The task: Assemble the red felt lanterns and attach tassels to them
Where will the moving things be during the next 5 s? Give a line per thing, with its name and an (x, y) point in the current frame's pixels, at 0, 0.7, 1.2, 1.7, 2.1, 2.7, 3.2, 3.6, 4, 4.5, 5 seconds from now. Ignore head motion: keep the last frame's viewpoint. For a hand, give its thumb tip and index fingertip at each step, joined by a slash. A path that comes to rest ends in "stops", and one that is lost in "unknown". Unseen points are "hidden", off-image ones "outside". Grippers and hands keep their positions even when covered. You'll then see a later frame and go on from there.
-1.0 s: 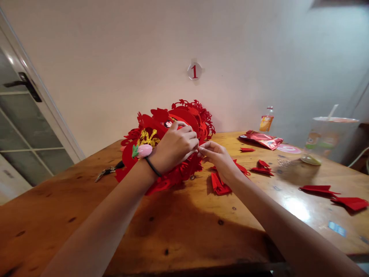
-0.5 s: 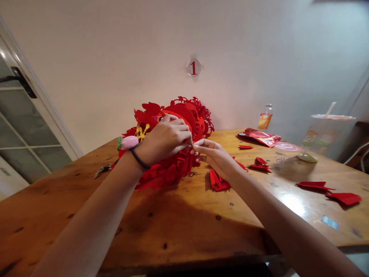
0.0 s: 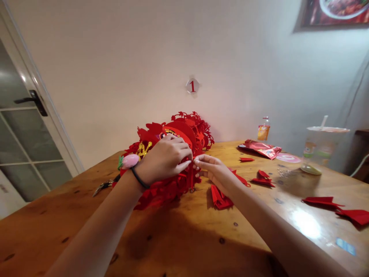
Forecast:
red felt tassel: (191, 177) (189, 182) (193, 180) (195, 175) (195, 176) (195, 173) stops

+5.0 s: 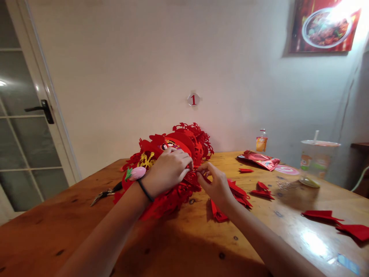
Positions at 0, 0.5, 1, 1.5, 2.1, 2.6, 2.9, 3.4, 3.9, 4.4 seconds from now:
red felt tassel: (197, 182) (197, 181) (197, 181) (197, 181) (201, 183) (186, 192) (177, 192) (160, 190) hidden hidden
left hand: (188, 170)/(188, 168) (191, 169)/(190, 168) (190, 168)/(190, 169) (190, 168)/(190, 170) (188, 168)/(186, 170) (181, 174)/(184, 175) (171, 168)/(178, 172) (151, 164)/(159, 171) (172, 161)/(179, 164) (188, 162)/(193, 163)
right hand: (200, 174)/(197, 172) (195, 172)/(195, 171) (196, 172)/(195, 171) (195, 174)/(195, 174) (205, 165)/(201, 172) (208, 162)/(198, 161) (203, 168)/(195, 163) (219, 160)/(216, 163) (209, 197)/(220, 199) (214, 196)/(221, 199)

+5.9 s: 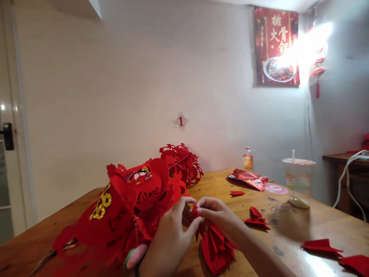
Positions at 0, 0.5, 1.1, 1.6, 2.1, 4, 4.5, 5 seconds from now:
red felt tassel: (197, 218) (193, 223) (193, 239) (196, 224) (194, 231) hidden hidden (215, 172)
left hand: (200, 218)/(198, 207) (198, 238)/(194, 242) (208, 254)/(208, 259) (204, 250)/(205, 246) (207, 250)/(207, 244) unknown
right hand: (196, 210)/(196, 211) (196, 211)/(196, 210) (190, 229)/(192, 222) (193, 221)/(197, 217) (191, 227)/(194, 219) (267, 203)/(268, 207) unknown

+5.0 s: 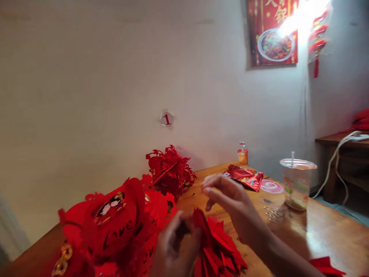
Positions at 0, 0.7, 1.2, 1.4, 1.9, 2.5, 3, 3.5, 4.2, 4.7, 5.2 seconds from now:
red felt lantern with cartoon couple: (112, 231) (112, 231) (112, 231) (112, 231) (112, 231) (112, 231) (112, 231) (112, 231) (107, 250) (107, 241) (110, 242)
red felt tassel: (201, 223) (171, 210) (157, 209) (157, 213) (160, 216) (158, 215) (166, 208) (184, 208) (163, 272) (157, 261) (159, 258)
small metal ring: hidden (180, 192) (176, 198) (173, 202) (174, 201) (173, 202) (180, 195) (182, 191) hidden hidden hidden
left hand: (201, 218)/(197, 223) (173, 206)/(169, 206) (161, 206)/(162, 197) (163, 209)/(173, 204) (171, 204)/(172, 205) (169, 204)/(170, 205) (174, 206)/(168, 207) (157, 209)/(154, 206) (140, 233)/(141, 231) (145, 228)/(143, 230) (150, 224)/(147, 225)
right hand: (206, 191)/(207, 193) (179, 190)/(197, 185) (176, 200)/(187, 191) (176, 202)/(184, 200) (177, 201)/(177, 201) (178, 201)/(177, 202) (181, 194)/(185, 199) (185, 191)/(187, 193) (160, 246)/(161, 245) (159, 233)/(160, 234) (159, 233)/(161, 230)

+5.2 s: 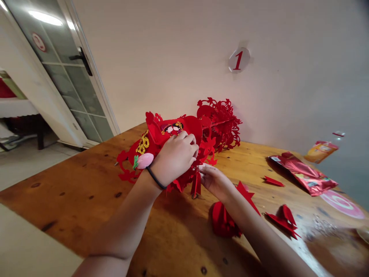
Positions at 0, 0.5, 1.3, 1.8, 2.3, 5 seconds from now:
red felt lantern with cartoon couple: (167, 152) (166, 153) (169, 153) (168, 152) (167, 151) (175, 153)
red felt tassel: (196, 183) (199, 179) (203, 178) (202, 176) (208, 177) hidden
left hand: (195, 157)/(193, 157) (199, 158)/(194, 156) (199, 158)/(192, 156) (200, 158)/(201, 154) (203, 159)/(202, 157) (162, 128)/(149, 143)
right hand: (201, 167)/(201, 166) (204, 166)/(205, 165) (205, 164)/(205, 164) (205, 164)/(206, 161) (207, 162)/(208, 160) (217, 165)/(222, 166)

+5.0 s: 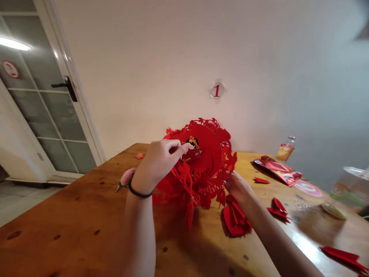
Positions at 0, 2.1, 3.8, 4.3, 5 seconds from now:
red felt lantern with cartoon couple: (193, 165) (206, 160) stops
red felt tassel: (279, 205) (280, 194) (302, 253) (296, 232) (276, 210)
right hand: (224, 172)/(227, 172) (285, 198)/(279, 191) (306, 214)/(309, 216) (306, 216)/(316, 223) (307, 217)/(307, 217)

